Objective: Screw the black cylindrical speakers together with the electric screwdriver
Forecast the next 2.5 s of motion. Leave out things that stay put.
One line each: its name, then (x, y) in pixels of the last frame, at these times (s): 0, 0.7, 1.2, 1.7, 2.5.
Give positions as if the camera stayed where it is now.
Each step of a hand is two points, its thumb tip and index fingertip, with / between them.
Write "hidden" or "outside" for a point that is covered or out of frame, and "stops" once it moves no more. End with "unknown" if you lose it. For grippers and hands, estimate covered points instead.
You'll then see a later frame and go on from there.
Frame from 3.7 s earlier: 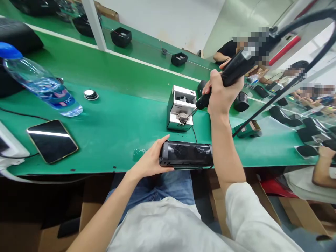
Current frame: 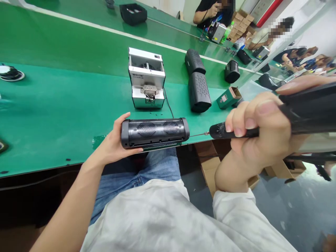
black cylindrical speaker: (155, 133) (155, 137) (149, 138) (65, 35) (116, 50)
black electric screwdriver: (278, 118) (259, 109) outside (219, 126) (220, 125)
small round speaker driver: (9, 73) (9, 73) (9, 73) (13, 74) (19, 76)
left hand: (142, 148)/(129, 113) (138, 148)/(131, 123) (132, 147)/(123, 123) (94, 55)/(37, 20) (39, 70)/(2, 58)
right hand: (247, 97)/(269, 103) (217, 109)/(230, 107) (299, 107)/(304, 94) (231, 115)/(221, 116) (226, 119)/(218, 119)

